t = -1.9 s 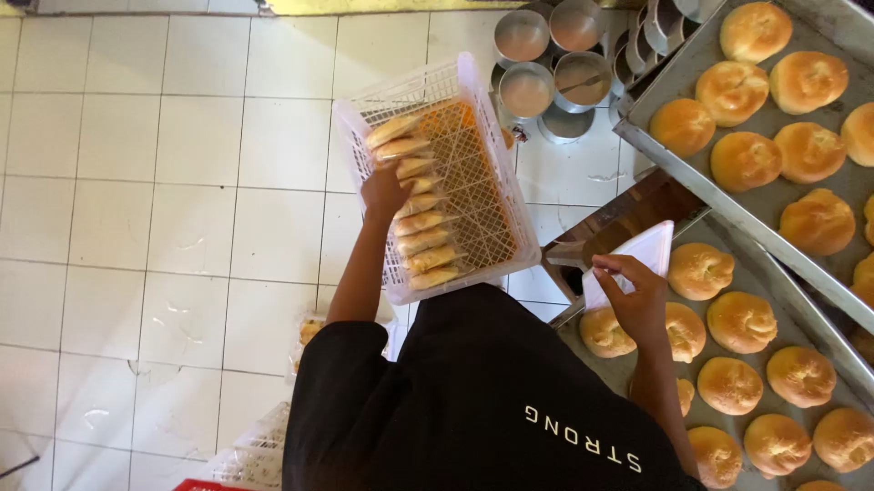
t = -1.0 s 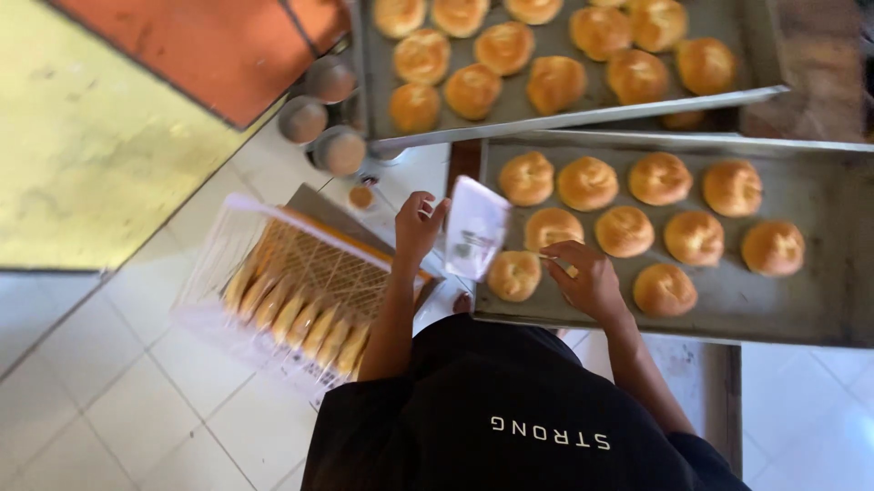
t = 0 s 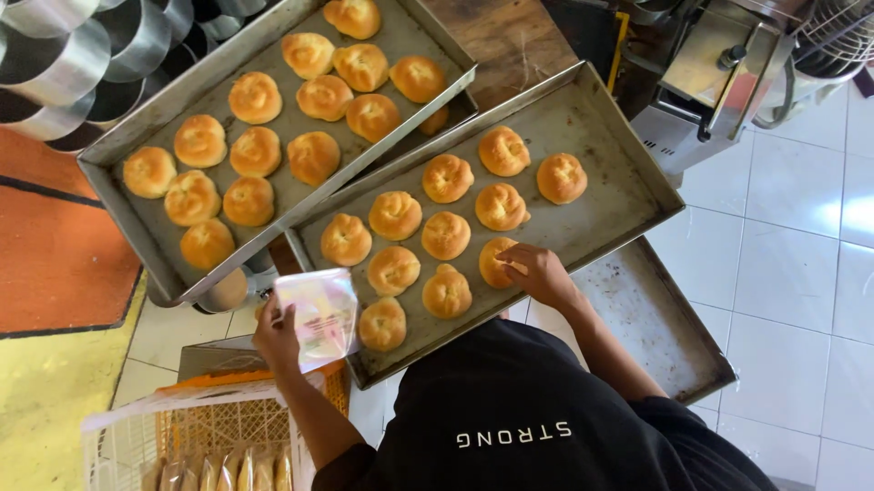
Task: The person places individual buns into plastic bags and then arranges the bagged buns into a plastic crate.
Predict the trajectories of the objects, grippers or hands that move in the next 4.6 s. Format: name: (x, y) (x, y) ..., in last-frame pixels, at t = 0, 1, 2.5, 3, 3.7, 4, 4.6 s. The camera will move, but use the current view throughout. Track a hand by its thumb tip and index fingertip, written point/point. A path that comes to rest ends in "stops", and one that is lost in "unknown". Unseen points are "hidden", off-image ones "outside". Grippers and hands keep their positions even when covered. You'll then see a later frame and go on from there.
round golden bun: (561, 179) (570, 161) (557, 169) (559, 169) (528, 201) (531, 192) (521, 174)
clear plastic bag: hidden (319, 283) (468, 192) (475, 177) (471, 190) (450, 205) (458, 199)
left hand: (293, 307)/(278, 296) (266, 284)/(265, 279) (479, 209)/(472, 199) (486, 204)/(476, 188) (490, 219)/(503, 196) (479, 222)/(472, 203) (490, 236)/(472, 208)
right hand: (505, 269)/(500, 256) (587, 166)/(592, 155) (555, 165)/(572, 150) (582, 154)/(571, 145) (547, 182)/(533, 170) (553, 176)/(536, 164) (546, 171)/(544, 150)

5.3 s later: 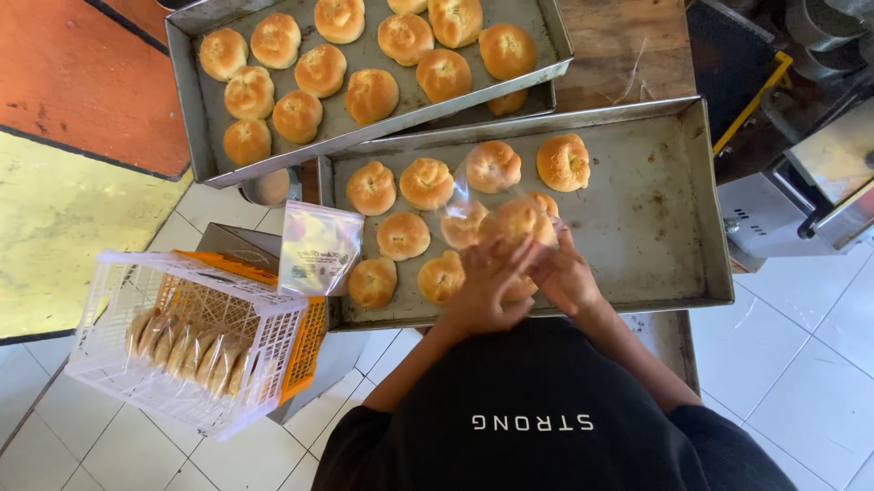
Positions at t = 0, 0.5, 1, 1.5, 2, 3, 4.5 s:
round golden bun: (520, 228) (523, 221) (528, 256) (523, 249) (521, 253) (500, 287) (523, 248)
clear plastic bag: (485, 211) (507, 197) (531, 254) (532, 252) (534, 252) (521, 292) (527, 229)
left hand: (524, 298)/(534, 245) (531, 269)/(531, 243) (496, 264)/(496, 215) (500, 256)/(506, 228) (471, 236)/(507, 229) (471, 246)/(515, 233) (473, 211)/(483, 206)
right hand: (543, 245)/(545, 213) (549, 249)/(545, 196) (572, 274)/(542, 220) (565, 249)/(553, 238) (553, 249)/(546, 225) (531, 299)/(511, 254) (581, 207)/(577, 209)

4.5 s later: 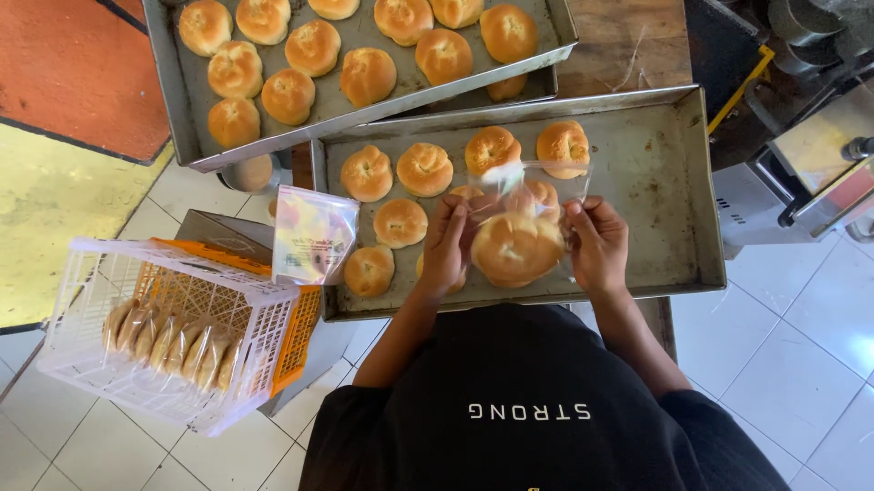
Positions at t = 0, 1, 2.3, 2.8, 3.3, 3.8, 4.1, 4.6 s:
round golden bun: (516, 248) (522, 266) (515, 283) (508, 298) (449, 332) (362, 396) (325, 397) (232, 408)
clear plastic bag: (520, 229) (522, 258) (522, 283) (512, 293) (450, 329) (359, 391) (323, 393) (226, 403)
left hand: (467, 210)/(476, 204) (512, 252)/(520, 219) (462, 239)/(460, 198) (443, 253)/(451, 221) (374, 309)/(375, 317) (311, 412)/(306, 415) (313, 435)/(286, 409) (203, 440)/(209, 411)
right hand: (574, 208)/(570, 210) (531, 219)/(533, 219) (576, 256)/(581, 239) (599, 262)/(576, 248) (508, 264)/(497, 270) (363, 344)/(361, 336) (315, 353)/(310, 352) (232, 212)/(235, 209)

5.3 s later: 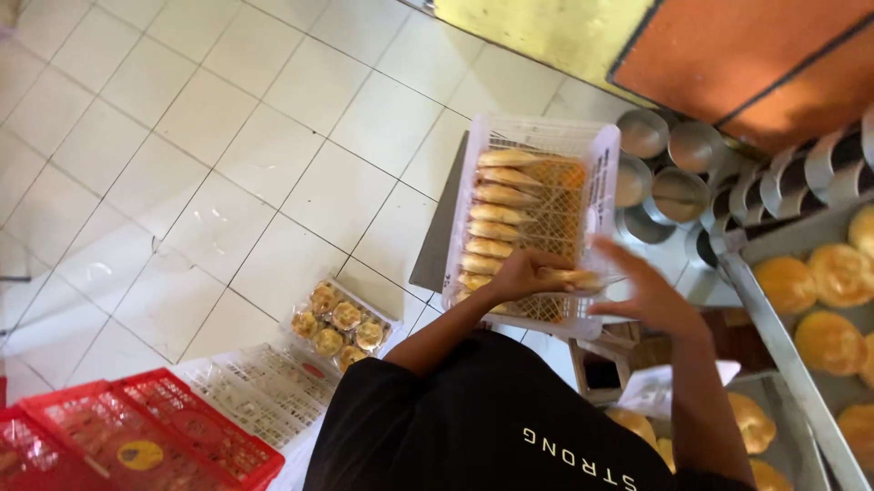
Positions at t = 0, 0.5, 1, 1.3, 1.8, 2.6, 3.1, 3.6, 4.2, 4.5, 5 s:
round golden bun: (567, 280) (530, 278) (527, 281) (531, 286) (526, 286) (519, 293) (523, 288) (536, 281) stops
clear plastic bag: (569, 280) (531, 279) (528, 282) (533, 286) (527, 286) (520, 293) (524, 288) (537, 280) stops
left hand: (565, 287)/(568, 266) (512, 293)/(519, 265) (499, 273)/(498, 266) (508, 291)/(505, 276) (481, 288)/(488, 289) (480, 296)/(498, 291) (475, 283)/(484, 276) (486, 267)/(490, 252) (465, 257)/(479, 231) stops
right hand: (591, 303)/(597, 242) (545, 294)/(540, 272) (546, 288)/(537, 274) (543, 303)/(540, 279) (544, 302)/(534, 283) (529, 302)/(525, 288) (516, 279)/(518, 275) (517, 279)/(523, 278) (511, 258)/(504, 238) (493, 226)/(492, 199) (499, 199)/(493, 179)

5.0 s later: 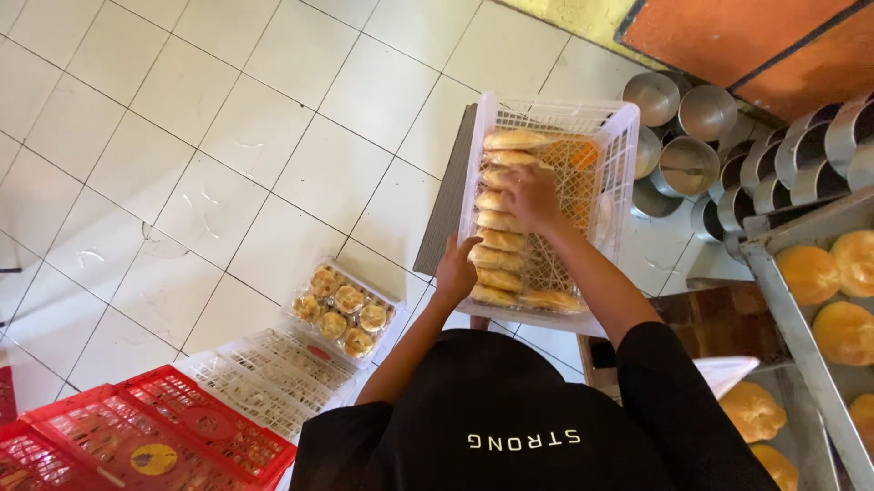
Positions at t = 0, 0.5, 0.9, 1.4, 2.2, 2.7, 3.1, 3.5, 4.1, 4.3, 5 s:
left hand: (466, 264)/(480, 239) (466, 265)/(478, 241) (466, 261)/(479, 238) (469, 262)/(480, 237) (478, 250)/(479, 229) (478, 250)/(478, 230) (475, 247)/(482, 225) (463, 230)/(475, 212) (461, 232)/(475, 214) stops
right hand: (503, 198)/(498, 177) (497, 174)/(490, 160) (503, 197)/(494, 169) (511, 162)/(510, 149) (550, 146)/(550, 148) (535, 172)/(519, 183) (543, 195)/(516, 202) (493, 265)/(488, 254) (495, 254)/(482, 240) (499, 248)/(490, 240) (490, 180)/(491, 155)

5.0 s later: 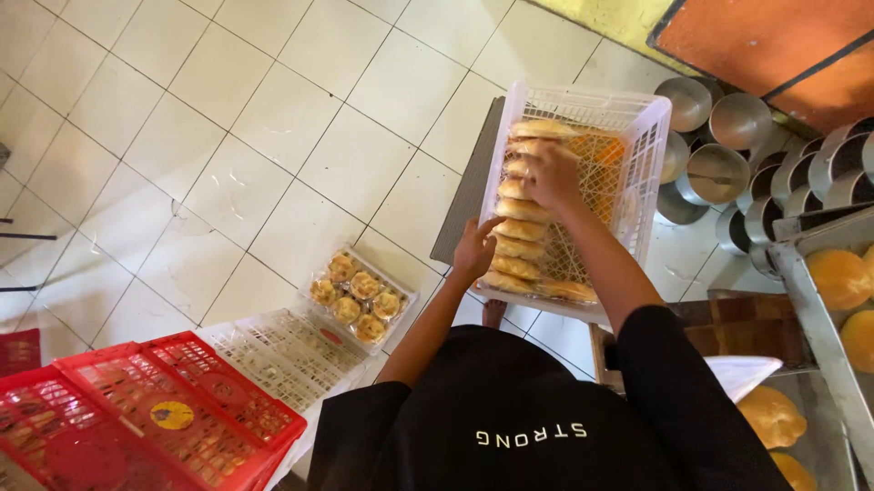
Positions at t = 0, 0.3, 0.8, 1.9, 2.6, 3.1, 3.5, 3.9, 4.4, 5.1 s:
clear plastic bag: hidden hidden hidden (693, 325) outside outside outside outside outside outside
left hand: (494, 239)/(502, 218) (497, 241)/(501, 217) (611, 294)/(624, 273) (731, 295)/(735, 291) (858, 403)/(871, 404) outside outside outside outside outside
right hand: (522, 181)/(524, 156) (531, 188)/(535, 161) (817, 337)/(838, 319) outside outside outside outside outside outside outside

